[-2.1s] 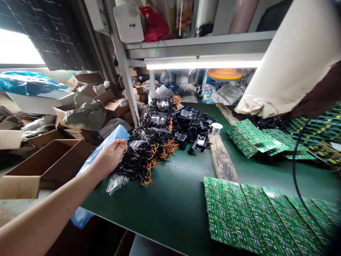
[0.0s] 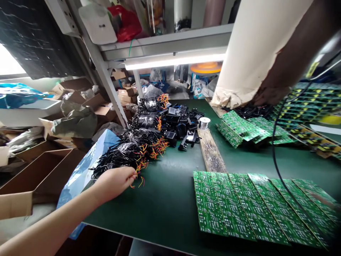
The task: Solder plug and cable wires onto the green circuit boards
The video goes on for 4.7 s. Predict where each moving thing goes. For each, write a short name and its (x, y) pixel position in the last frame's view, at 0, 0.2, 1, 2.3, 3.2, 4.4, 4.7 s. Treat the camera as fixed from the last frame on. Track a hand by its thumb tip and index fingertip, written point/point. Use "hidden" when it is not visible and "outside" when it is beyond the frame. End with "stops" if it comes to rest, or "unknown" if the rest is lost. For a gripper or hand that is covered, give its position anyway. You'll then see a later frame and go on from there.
bunch of black cables with red and yellow leads: hidden (111, 171) (153, 194) (153, 207) stops
black soldering iron: hidden hidden (270, 239) outside outside outside outside
left hand: (135, 174)/(133, 176) (118, 150)/(115, 152) (189, 207)/(189, 212) (189, 225)/(192, 230) (190, 228)/(191, 232) stops

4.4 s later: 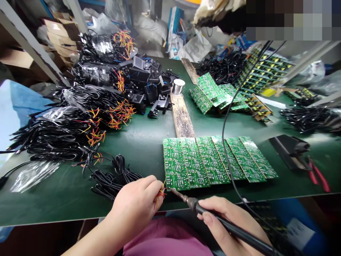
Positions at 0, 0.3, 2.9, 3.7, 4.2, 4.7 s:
black soldering iron: (224, 223) (226, 222) (232, 198) hidden hidden (230, 219)
right hand: (207, 212)/(201, 208) (211, 211)/(205, 206) (219, 187)/(213, 184) unknown

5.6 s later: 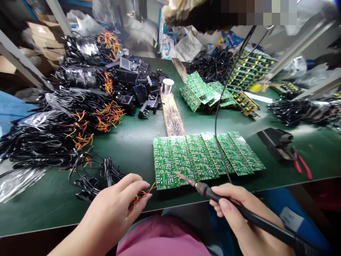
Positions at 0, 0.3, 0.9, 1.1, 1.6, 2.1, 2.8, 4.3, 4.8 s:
bunch of black cables with red and yellow leads: (101, 183) (107, 184) (107, 185) (107, 185) (107, 186) (107, 185) (99, 171) (99, 178) (99, 177)
black soldering iron: (234, 208) (230, 211) (217, 208) (216, 206) (215, 211) (216, 210) (217, 198) (195, 183) (204, 187)
left hand: (147, 194)/(150, 189) (150, 192)/(154, 194) (150, 192)/(153, 194) (151, 192)/(153, 195) (151, 194)/(153, 196) (151, 193)/(154, 196) (149, 167)/(146, 170) (150, 170)/(153, 174) (151, 171)/(152, 175)
right hand: (222, 201)/(215, 194) (217, 204)/(210, 198) (202, 197)/(194, 200) (200, 194)/(193, 198) (198, 199)/(192, 197) (202, 204)/(196, 201) (202, 189)/(195, 185) (181, 174)/(176, 166) (190, 180)/(184, 179)

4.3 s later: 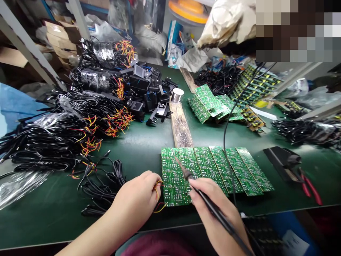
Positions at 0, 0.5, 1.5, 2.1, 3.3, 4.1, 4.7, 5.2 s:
black soldering iron: (210, 206) (220, 211) (229, 207) (225, 163) (219, 210) (220, 207) (226, 209) (225, 207)
left hand: (156, 183)/(159, 187) (157, 183)/(158, 187) (157, 184)/(158, 188) (156, 181)/(156, 189) (157, 186)/(158, 190) (157, 185)/(157, 190) (158, 187)/(160, 194) (160, 186)/(159, 194)
right hand: (193, 192)/(189, 184) (203, 201)/(197, 198) (215, 201)/(208, 193) (210, 154)/(205, 151) (207, 202)/(200, 199) (211, 200)/(203, 193) (216, 202)/(208, 195) (214, 201)/(207, 194)

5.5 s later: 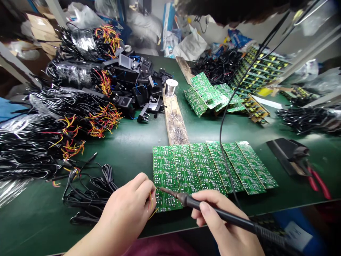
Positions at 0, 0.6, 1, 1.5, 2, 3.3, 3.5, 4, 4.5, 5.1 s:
bunch of black cables with red and yellow leads: (93, 195) (92, 195) (92, 195) (86, 192) (83, 195) (82, 196) (81, 189) (86, 184) (86, 181) (85, 186)
black soldering iron: (218, 213) (219, 217) (173, 212) (167, 205) (176, 199) (177, 193) (186, 187) (220, 154) (217, 150) (221, 171)
left hand: (150, 189)/(150, 196) (149, 188)/(150, 197) (147, 191)/(150, 198) (142, 190)/(146, 194) (130, 190)/(146, 185) (150, 188)/(150, 196) (148, 172)/(148, 180) (147, 167)/(145, 175) (146, 166)/(147, 174) (148, 169)/(147, 175)
right hand: (204, 200)/(193, 202) (206, 209)/(196, 198) (162, 207)/(157, 192) (159, 198)/(151, 183) (166, 186)/(159, 172) (160, 186)/(157, 174) (168, 179)/(169, 169) (202, 142)/(198, 141) (199, 140)/(197, 140) (202, 162)/(197, 158)

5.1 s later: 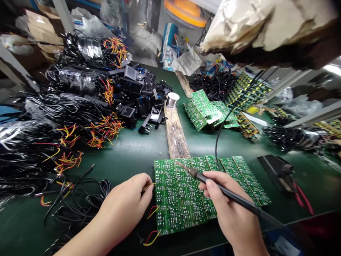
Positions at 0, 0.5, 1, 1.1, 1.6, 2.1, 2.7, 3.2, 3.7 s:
black soldering iron: (226, 193) (212, 220) (215, 219) (215, 217) (174, 197) (180, 201) (214, 206) (214, 208) (213, 218)
left hand: (149, 185)/(148, 192) (149, 187)/(147, 194) (149, 186)/(148, 193) (149, 186)/(147, 193) (149, 186)/(149, 192) (153, 192)/(156, 197) (152, 187)/(151, 192) stops
right hand: (207, 182)/(202, 176) (196, 209)/(190, 205) (200, 209)/(193, 204) (201, 208)/(195, 200) (166, 188)/(160, 176) (166, 193)/(162, 181) (199, 198)/(194, 187) (201, 201)/(193, 198) (199, 210)/(192, 202)

